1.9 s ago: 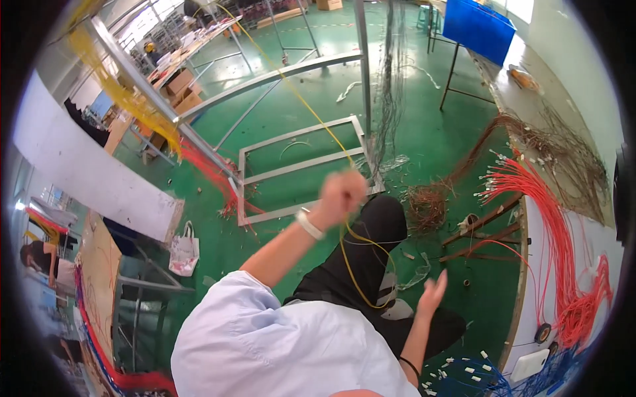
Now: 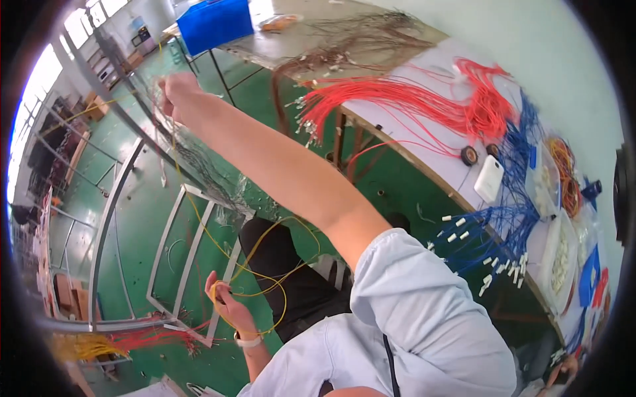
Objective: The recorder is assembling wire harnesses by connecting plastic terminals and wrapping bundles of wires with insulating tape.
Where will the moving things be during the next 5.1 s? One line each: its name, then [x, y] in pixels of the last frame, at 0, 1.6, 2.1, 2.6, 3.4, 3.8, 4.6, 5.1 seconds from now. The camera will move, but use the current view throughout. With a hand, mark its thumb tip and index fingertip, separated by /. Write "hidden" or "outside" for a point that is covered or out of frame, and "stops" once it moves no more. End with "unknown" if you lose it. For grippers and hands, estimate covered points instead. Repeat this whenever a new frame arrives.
yellow wire: [243, 268] [343, 175] [507, 298] [475, 302] [490, 248] [489, 222] [447, 224] [444, 221]
thin gray wire: hidden hidden hidden hidden hidden [454, 190] [429, 182] [403, 163]
short red wire: hidden [281, 17] [545, 296] [554, 316] [525, 274] [487, 230] [453, 217] [450, 213]
white plastic connector housing: hidden hidden hidden hidden [508, 252] [467, 233] [439, 205] [439, 207]
left hand: [218, 287]/[224, 282] [102, 171]/[94, 156] [161, 163]/[171, 149] [359, 145]/[367, 166] [470, 226]/[463, 233] [465, 233]/[459, 239] [434, 192]/[432, 212] [434, 198]/[430, 214]
right hand: [160, 76]/[158, 84] [393, 28]/[389, 26] [576, 314]/[572, 313] [559, 245]/[568, 240] [511, 260]/[521, 243] [469, 240]/[485, 221] [455, 225]/[459, 224] [454, 222]/[459, 220]

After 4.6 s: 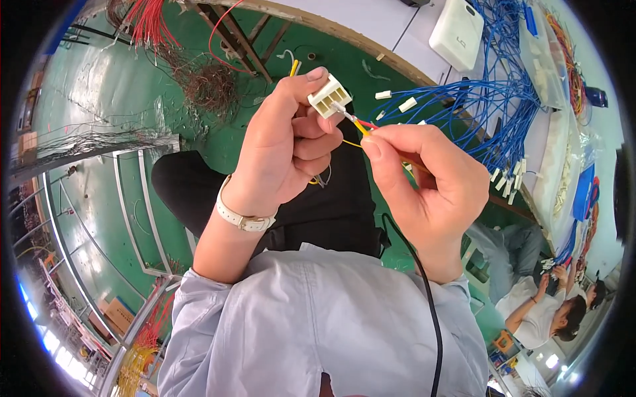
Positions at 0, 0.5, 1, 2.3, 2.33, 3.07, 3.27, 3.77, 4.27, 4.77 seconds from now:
yellow wire: [353, 144] [345, 136] [258, 202] [160, 165] [156, 170] [127, 217] [94, 219] [135, 282] [153, 284] [133, 213]
thin gray wire: [288, 54] [207, 43] [131, 127] [103, 208] [103, 211] [88, 250] [102, 264] [136, 293] [158, 279] [140, 253]
short red wire: [369, 125] [361, 113] [251, 176] [206, 187] [200, 194] [147, 210] [136, 213] [181, 285] [180, 262] [137, 203]
white plastic connector housing: [329, 97] [332, 101] [233, 173] [122, 185] [124, 190] [84, 211] [89, 242] [111, 304] [135, 345] [84, 205]
brown wire with small white plug: hidden hidden hidden [108, 10] [117, 10] [33, 128] [52, 172] [80, 228] [104, 255] [160, 268]
left hand: [311, 69]/[313, 119] [314, 84]/[311, 122] [222, 159]/[225, 194] [119, 187]/[136, 188] [125, 185]/[140, 190] [76, 191]/[67, 174] [79, 240]/[75, 224] [136, 366]/[134, 360] [124, 336]/[134, 326] [84, 191]/[92, 197]
right hand: [374, 146]/[384, 145] [374, 136]/[383, 133] [263, 178]/[270, 183] [120, 21]/[136, 10] [126, 4]/outside [47, 184]/[53, 171] [85, 264]/[77, 254] [94, 33]/[104, 54] unknown

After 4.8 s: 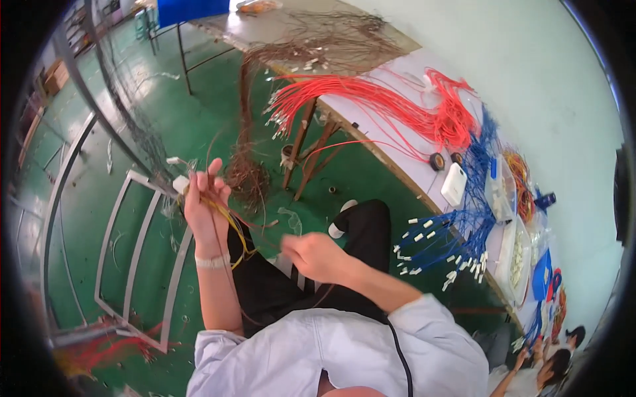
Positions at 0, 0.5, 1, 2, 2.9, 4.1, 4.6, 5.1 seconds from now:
yellow wire: [237, 228] [232, 198] [275, 228] [350, 205] [345, 203] [349, 209] [320, 134] [380, 215]
thin gray wire: [237, 262] [254, 221] [274, 179] hidden [330, 254] [348, 225] [341, 238] [336, 249]
short red wire: [248, 223] hidden hidden [356, 171] [349, 187] [361, 173] [313, 105] [407, 236]
white plastic connector housing: [182, 185] [247, 186] [313, 177] [328, 162] [335, 189] [349, 161] [352, 208] [354, 245]
brown wire with small white plug: [234, 288] [250, 155] [323, 151] [329, 141] [322, 173] [337, 130] [288, 116] [358, 231]
left hand: [190, 174]/[202, 186] [262, 172]/[274, 193] [323, 180]/[327, 185] [317, 146]/[326, 180] [341, 174]/[330, 191] [362, 162]/[353, 170] outside [369, 249]/[345, 270]
right hand: [288, 253]/[292, 252] [301, 167]/[297, 153] [327, 191]/[335, 171] [375, 195]/[377, 184] [367, 190]/[372, 189] [357, 183]/[357, 183] [287, 165]/[286, 161] [508, 186]/[508, 188]

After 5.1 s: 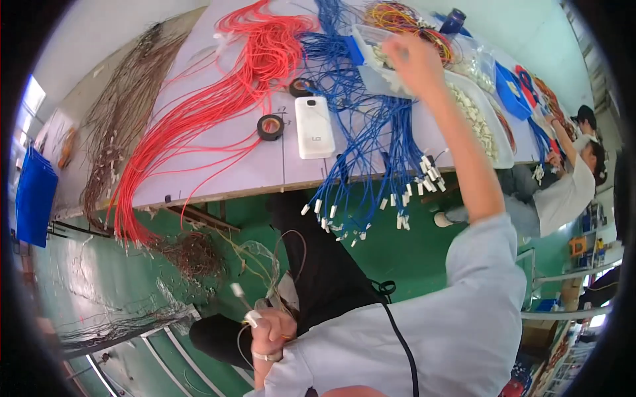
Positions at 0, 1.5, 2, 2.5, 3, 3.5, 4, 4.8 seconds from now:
yellow wire: [253, 263] [219, 327] [186, 346] [189, 349] [184, 343] [193, 353] [195, 342] hidden
thin gray wire: [240, 342] [185, 351] [192, 360] [199, 369] [191, 361] [227, 377] hidden hidden
white plastic connector housing: [253, 319] [177, 324] [177, 335] [181, 338] [175, 331] [183, 344] [188, 328] [233, 312]
brown wire with small white plug: [246, 303] [169, 314] [167, 327] [170, 329] [165, 321] [167, 338] [179, 314] [219, 294]
white plastic connector housing: hidden [185, 315] [185, 321] [191, 323] [186, 317] [193, 319] [201, 311] [262, 316]
long red wire: [214, 177] [227, 173] [259, 222] [268, 251] [297, 247] [304, 226] [321, 233] [256, 227]
left hand: [264, 318]/[270, 336] [176, 316]/[197, 304] [175, 323]/[201, 329] [181, 324]/[199, 312] [172, 319]/[196, 327] [178, 324]/[199, 310] [200, 313]/[213, 309] [252, 325]/[274, 324]
right hand: [384, 61]/[387, 61] [203, 234]/[201, 231] [210, 327]/[202, 313] [171, 300]/[162, 297] [203, 326]/[197, 321] [210, 319]/[210, 315] [231, 317]/[234, 310] [365, 220]/[374, 227]

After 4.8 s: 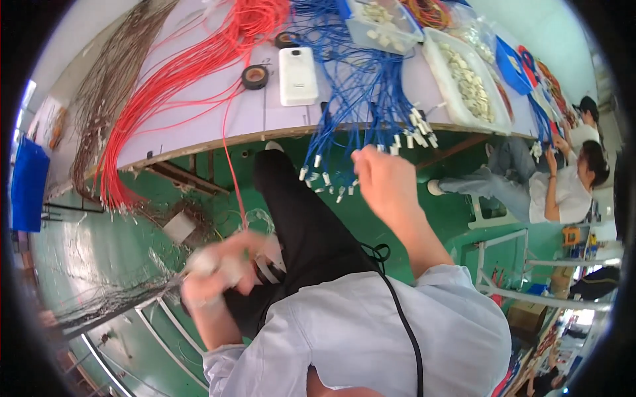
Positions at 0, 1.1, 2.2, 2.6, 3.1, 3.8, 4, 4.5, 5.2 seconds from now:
yellow wire: hidden [253, 242] [269, 184] [292, 192] [265, 230] [185, 234] [188, 241] [184, 233] [171, 255]
thin gray wire: hidden hidden hidden hidden hidden [181, 255] [187, 279] [184, 269] [177, 283]
white plastic connector housing: [203, 263] [337, 265] [282, 173] [309, 183] [215, 176] [182, 214] [182, 222] [181, 214] [166, 241]
brown wire with small white plug: [189, 243] [289, 252] [288, 159] [313, 162] [191, 220] [179, 198] [173, 207] [173, 196] [156, 230]
white plastic connector housing: [234, 268] hidden hidden hidden [238, 169] [198, 193] [195, 195] [198, 190] [176, 217]
long red wire: [233, 174] [262, 172] [247, 124] [242, 145] [271, 186] [260, 227] [252, 232] [259, 222] [227, 254]
blue wire with white plug: [355, 164] [353, 224] [308, 279] [335, 161] [307, 260] [239, 237] [238, 236] [236, 221] [188, 226]
left hand: [222, 277]/[248, 278] [336, 267]/[333, 273] [303, 170]/[306, 193] [329, 184]/[325, 199] [225, 159]/[261, 156] [180, 194]/[218, 169] [175, 199]/[210, 171] [178, 191]/[215, 169] [165, 218]/[186, 197]
right hand: [349, 168]/[359, 176] [381, 155]/[357, 159] [322, 244]/[323, 246] [336, 131]/[339, 135] [347, 206]/[346, 208] [221, 193]/[214, 193] [226, 200]/[216, 201] [217, 201]/[218, 196] [193, 225]/[198, 226]

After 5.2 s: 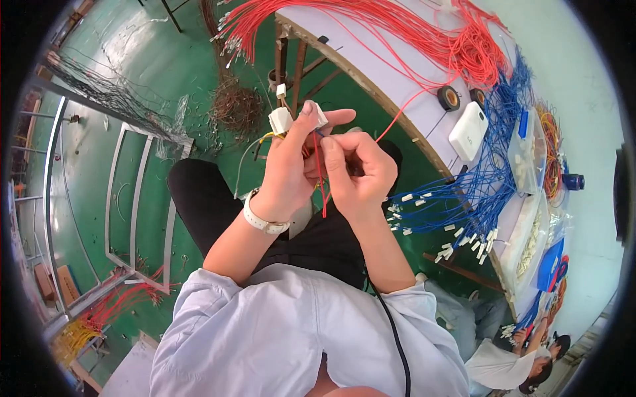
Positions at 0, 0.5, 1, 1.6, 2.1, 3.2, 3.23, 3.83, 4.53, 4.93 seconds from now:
yellow wire: [268, 136] [236, 163] [203, 197] [154, 213] [275, 160] [225, 187] [229, 182] [217, 186] [214, 168] [219, 164]
thin gray wire: [241, 164] [211, 192] hidden hidden hidden hidden hidden hidden [188, 169] [205, 173]
white plastic connector housing: [280, 120] [240, 146] [103, 227] [140, 229] [170, 230] [240, 202] [245, 201] [175, 151] [229, 158] [227, 151]
brown wire with small white plug: [283, 101] [247, 129] [187, 177] [164, 201] [179, 210] [248, 186] [251, 184] [178, 133] [232, 136] [223, 135]
white plastic connector housing: [318, 116] [274, 142] [119, 233] [160, 239] [194, 242] [263, 204] [268, 205] [207, 143] [265, 149] [262, 135]
long red wire: [326, 194] [359, 139] [294, 165] [263, 123] [333, 150] [305, 154] [312, 152] [306, 183] [357, 182] [356, 178]
blue wire with white plug: [321, 136] [285, 159] [186, 226] [205, 235] [218, 240] [277, 180] [275, 179] [230, 142] [277, 163] [284, 134]
left hand: [311, 105]/[343, 114] [254, 130]/[307, 136] [111, 223]/[118, 220] [67, 253]/[71, 254] [190, 238]/[202, 244] [243, 190]/[245, 192] [251, 191]/[255, 194] [191, 139]/[206, 140] [258, 154]/[271, 147] [246, 135]/[268, 125]
right hand: [330, 141]/[332, 147] [293, 159]/[294, 171] [239, 218]/[241, 211] [320, 112]/[330, 100] [228, 239]/[234, 230] [264, 238]/[275, 233] [274, 230]/[285, 225] [373, 173]/[374, 172] [281, 164]/[283, 167] [266, 171]/[270, 164]

